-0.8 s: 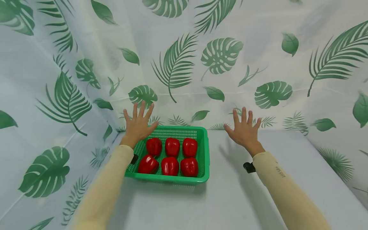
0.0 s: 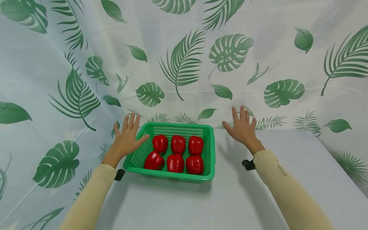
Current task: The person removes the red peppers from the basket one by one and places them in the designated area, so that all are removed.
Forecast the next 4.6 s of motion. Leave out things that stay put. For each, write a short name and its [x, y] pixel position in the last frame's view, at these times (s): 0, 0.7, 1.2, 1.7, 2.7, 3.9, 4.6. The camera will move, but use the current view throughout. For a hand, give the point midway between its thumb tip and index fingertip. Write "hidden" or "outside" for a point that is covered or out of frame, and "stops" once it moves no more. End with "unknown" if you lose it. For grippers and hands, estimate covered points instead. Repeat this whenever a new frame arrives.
left hand: [150, 125] [149, 144] [148, 146] stops
right hand: [234, 114] [222, 115] [209, 125] [204, 138] [198, 144] [196, 140] [200, 138]

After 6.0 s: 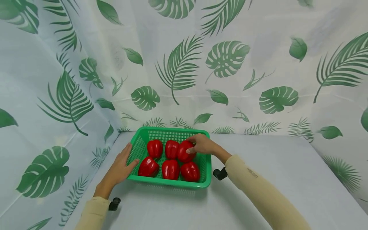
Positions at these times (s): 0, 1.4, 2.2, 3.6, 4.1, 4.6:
red bell pepper: [186, 151] [220, 141] [225, 156] stops
right hand: [192, 145] [228, 136] [230, 148] [231, 136] [225, 136] [213, 141]

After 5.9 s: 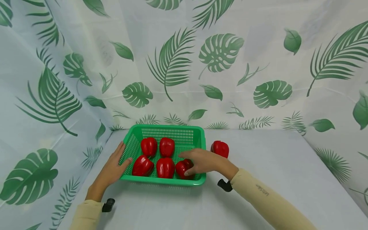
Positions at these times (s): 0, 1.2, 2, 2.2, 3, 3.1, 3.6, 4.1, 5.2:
red bell pepper: [185, 169] [184, 170] [185, 171] [184, 170] [194, 155] [198, 154] [217, 154] [225, 165] [226, 175]
right hand: [187, 165] [188, 170] [186, 168] [187, 166] [199, 149] [203, 147] [222, 146] [229, 157] [229, 167]

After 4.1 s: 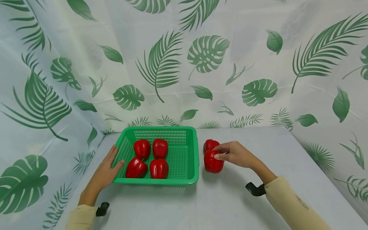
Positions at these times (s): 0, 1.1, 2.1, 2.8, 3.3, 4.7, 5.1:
red bell pepper: [214, 161] [215, 170] [209, 172] stops
right hand: [220, 154] [220, 164] [220, 138] [211, 130] [198, 123] [165, 126] [163, 129]

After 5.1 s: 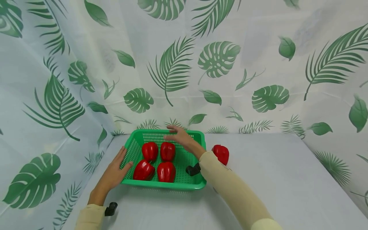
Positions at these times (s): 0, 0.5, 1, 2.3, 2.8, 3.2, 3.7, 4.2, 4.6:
red bell pepper: [168, 152] [168, 152] [168, 152] [167, 153] [167, 152] [167, 151] [167, 150] [169, 146] [172, 142]
right hand: [172, 132] [172, 139] [174, 142] [173, 148] [173, 148] [173, 147] [174, 144] [176, 140] [179, 136]

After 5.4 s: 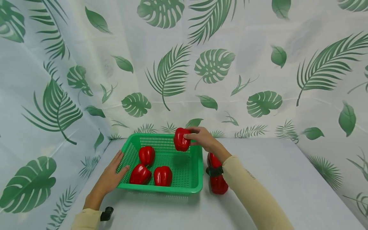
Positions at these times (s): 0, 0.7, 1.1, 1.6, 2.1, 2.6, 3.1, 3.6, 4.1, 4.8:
red bell pepper: [182, 139] [197, 138] [206, 140] [218, 141] [230, 146] [236, 151] [237, 158] [235, 161] stops
right hand: [191, 133] [206, 133] [216, 134] [228, 136] [240, 140] [245, 144] [245, 151] [243, 154] [243, 155] [244, 151]

